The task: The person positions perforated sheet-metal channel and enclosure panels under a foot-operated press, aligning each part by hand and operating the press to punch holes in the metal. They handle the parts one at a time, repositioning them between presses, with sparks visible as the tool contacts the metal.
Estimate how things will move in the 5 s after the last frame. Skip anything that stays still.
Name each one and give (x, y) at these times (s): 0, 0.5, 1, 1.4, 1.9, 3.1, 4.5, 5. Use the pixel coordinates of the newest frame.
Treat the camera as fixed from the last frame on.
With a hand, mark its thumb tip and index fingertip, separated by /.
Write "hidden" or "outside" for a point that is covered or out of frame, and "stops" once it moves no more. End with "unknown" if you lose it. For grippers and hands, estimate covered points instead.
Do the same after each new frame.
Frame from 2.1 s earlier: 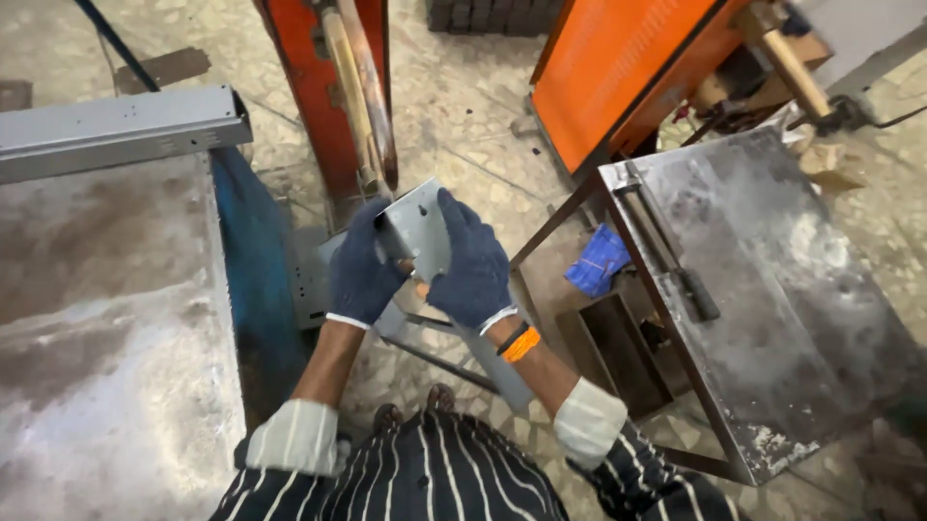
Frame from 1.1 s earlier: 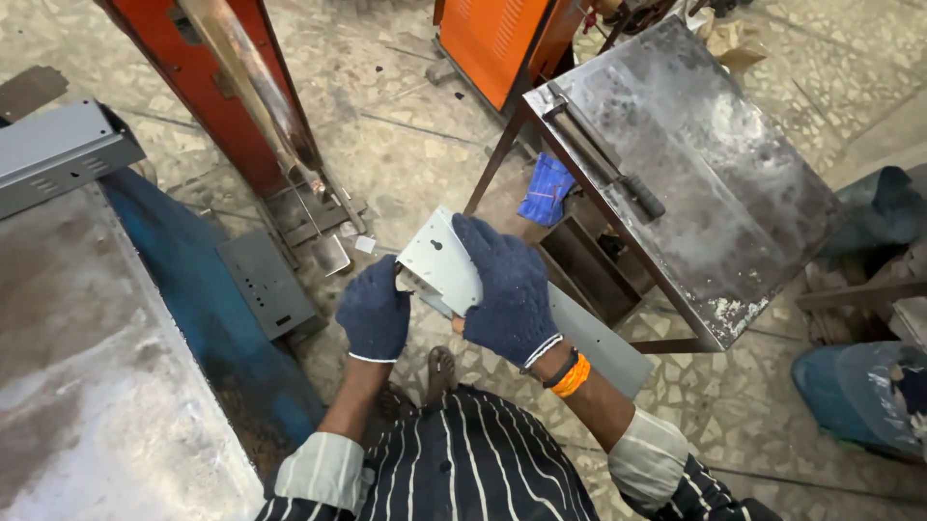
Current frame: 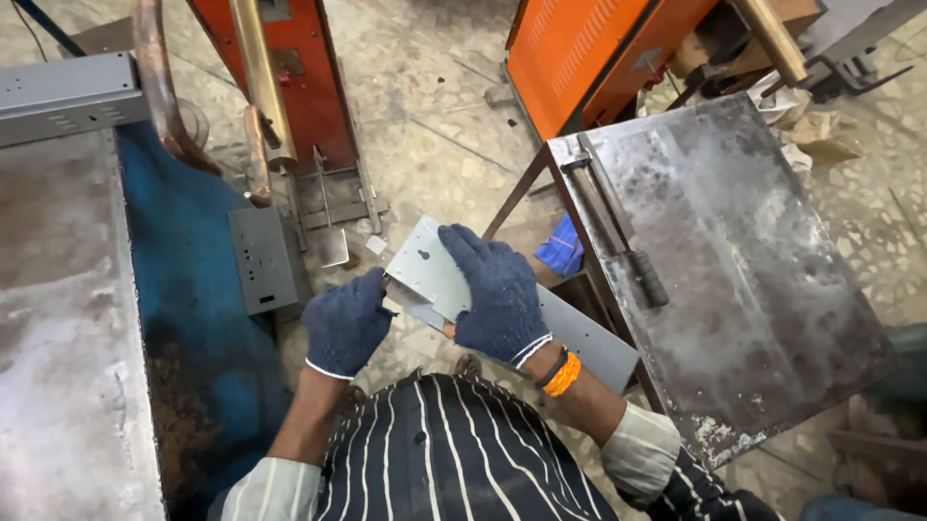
grey sheet-metal enclosure frame: (500, 311) (491, 317) (483, 323) (492, 323) (475, 316) (479, 313) (471, 303) (448, 284)
small grey metal strip: (403, 292) (398, 292) (398, 293) (398, 289) (399, 283) hidden (381, 245) (367, 235)
left hand: (377, 305)/(384, 280) (373, 295)/(379, 275) (377, 297)/(384, 269) (378, 305)/(384, 282) (385, 282)/(393, 248) (395, 272)/(401, 254) (381, 257)/(388, 255) (369, 248)/(373, 239)
right hand: (441, 319)/(446, 226) (433, 321)/(441, 230) (442, 330)/(442, 235) (439, 330)/(436, 241) (448, 319)/(448, 226) (448, 315)/(453, 228) (473, 331)/(469, 238) (499, 310)/(503, 215)

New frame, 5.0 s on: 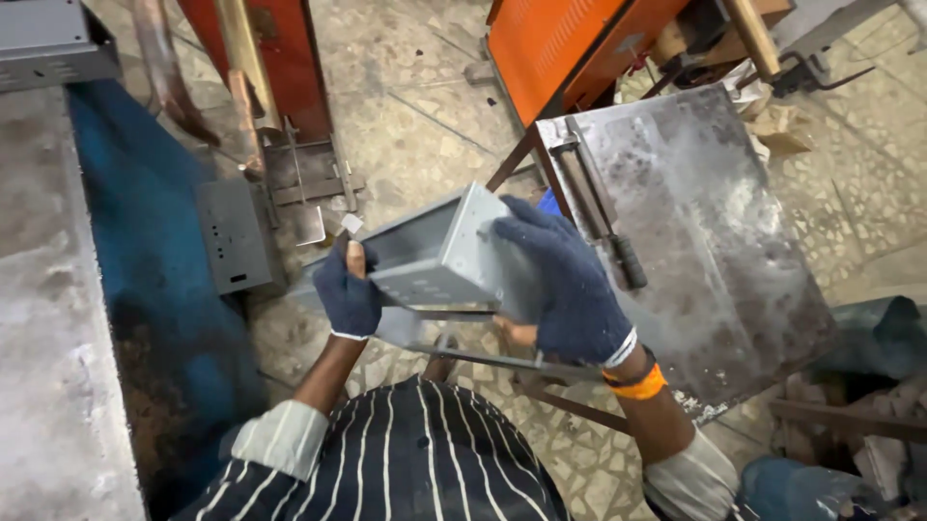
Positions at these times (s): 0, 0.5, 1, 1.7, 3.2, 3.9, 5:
grey sheet-metal enclosure frame: (442, 282) (394, 286) (369, 299) (359, 308) (377, 298) (410, 298) (387, 288)
hammer: (582, 188) (582, 188) (582, 188) (582, 188) (582, 188) (582, 188) (641, 219)
small grey metal strip: (352, 227) (349, 225) (360, 241) (303, 288) hidden (409, 234) (260, 259)
left hand: (355, 242)/(358, 231) (355, 226)/(359, 238) (375, 242)/(374, 247) (315, 283)/(318, 290) (100, 267)/(133, 314) (420, 234)/(407, 252) (290, 261)/(284, 274)
right hand: (499, 312)/(506, 215) (524, 270)/(546, 215) (429, 320)/(414, 272) (437, 308)/(451, 296) (454, 293)/(473, 267) (446, 286)/(449, 272) (647, 213)/(624, 216)

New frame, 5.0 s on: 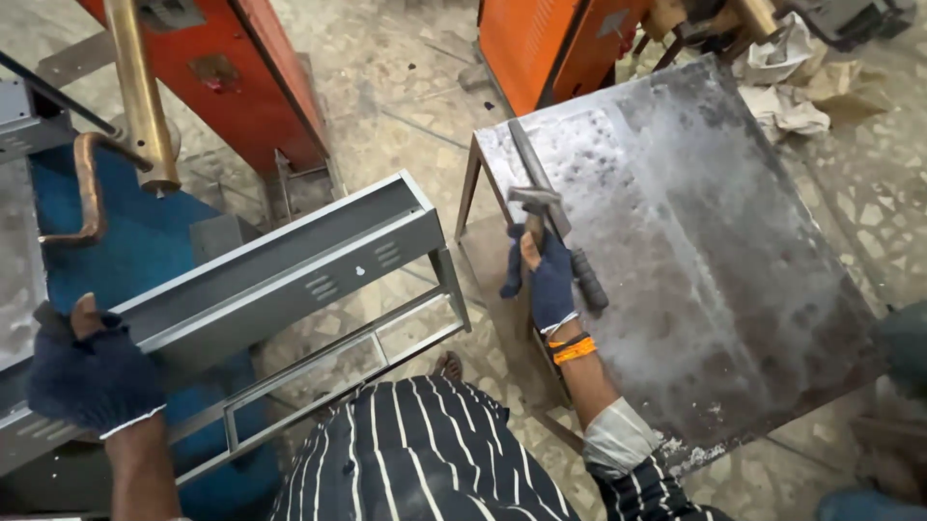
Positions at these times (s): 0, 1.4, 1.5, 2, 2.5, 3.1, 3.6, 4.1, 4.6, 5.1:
grey sheet-metal enclosure frame: (232, 333) (239, 315) (240, 316) (237, 326) (216, 343) (263, 305) (273, 323) (187, 409) (46, 459) (5, 384)
hammer: (535, 239) (494, 241) (503, 244) (505, 192) (519, 213) stops
small grey metal strip: (51, 318) (108, 280) (116, 279) (165, 271) (61, 303) outside (67, 288) (131, 308) outside outside
left hand: (87, 318)/(93, 329) (135, 273)/(120, 272) (142, 271)/(125, 269) (181, 263)/(188, 292) (234, 265)/(232, 294) outside (78, 282)/(100, 304) (144, 298)/(174, 332) outside/(2, 389) outside
right hand: (530, 233)/(515, 236) (494, 231)/(477, 249) (497, 223)/(488, 233) (512, 216)/(513, 179) (266, 345)/(264, 313) (333, 313)/(348, 282) (355, 322)/(370, 295) (302, 356)/(298, 322) (131, 356)/(133, 318) (46, 345)/(57, 217)

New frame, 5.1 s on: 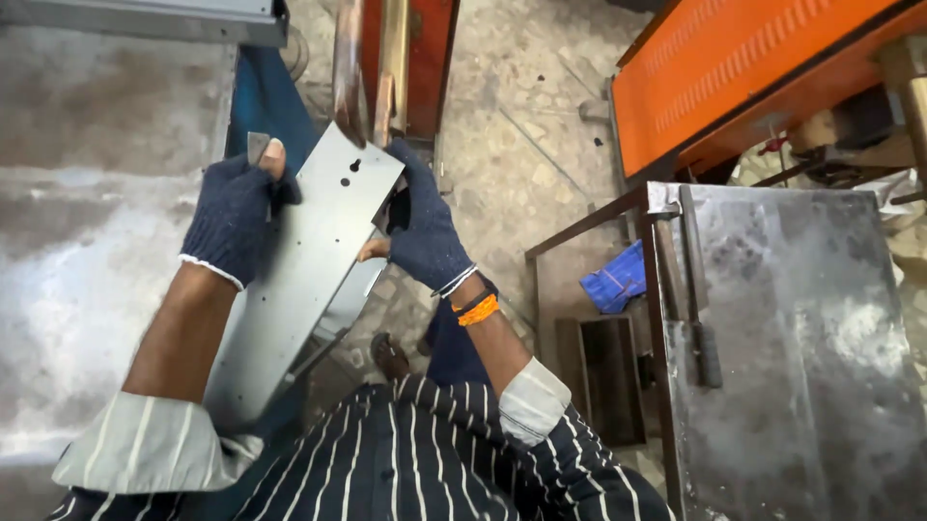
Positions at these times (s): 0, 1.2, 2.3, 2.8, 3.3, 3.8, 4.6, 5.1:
grey sheet-metal enclosure frame: (304, 275) (308, 239) (318, 239) (311, 245) (312, 241) (309, 241) (306, 249) (305, 250)
small grey metal strip: (258, 148) (265, 158) (419, 213) (433, 162) (414, 138) hidden hidden hidden
left hand: (278, 142)/(288, 188) (257, 115)/(314, 155) (323, 146)/(304, 96) (325, 142)/(303, 103) (332, 145)/(315, 109) (328, 146)/(312, 111) (331, 156)/(309, 117) (330, 156)/(314, 118)
right hand: (353, 254)/(395, 143) (354, 212)/(407, 139) (412, 231)/(413, 238) (445, 178)/(443, 163) (439, 179)/(427, 134) (400, 129)/(389, 115) (395, 141)/(378, 121) (398, 152)/(388, 130)

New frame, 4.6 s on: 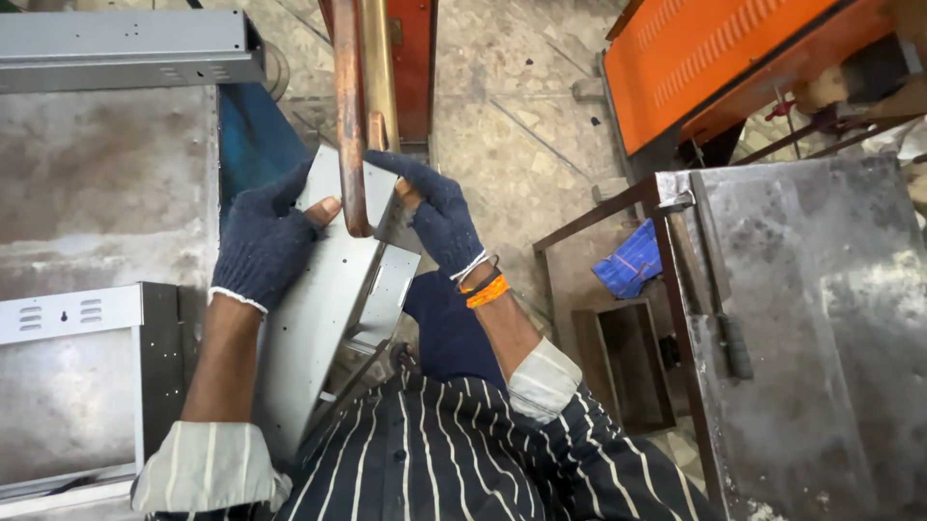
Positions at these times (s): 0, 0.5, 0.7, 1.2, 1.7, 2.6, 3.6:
grey sheet-metal enclosure frame: (322, 301) (320, 301) (317, 305) (321, 318) (321, 313) (330, 298) (241, 275)
left hand: (334, 204)/(305, 166) (333, 206)/(310, 166) (332, 211)/(308, 171) (332, 222)/(314, 183) (334, 219)/(314, 179) (339, 199)/(330, 164) (337, 183)/(306, 151)
right hand: (396, 181)/(375, 161) (400, 187)/(387, 167) (393, 186)/(384, 168) (372, 261)/(382, 182) (374, 251)/(387, 179) (383, 241)/(402, 169) (354, 283)/(390, 201)

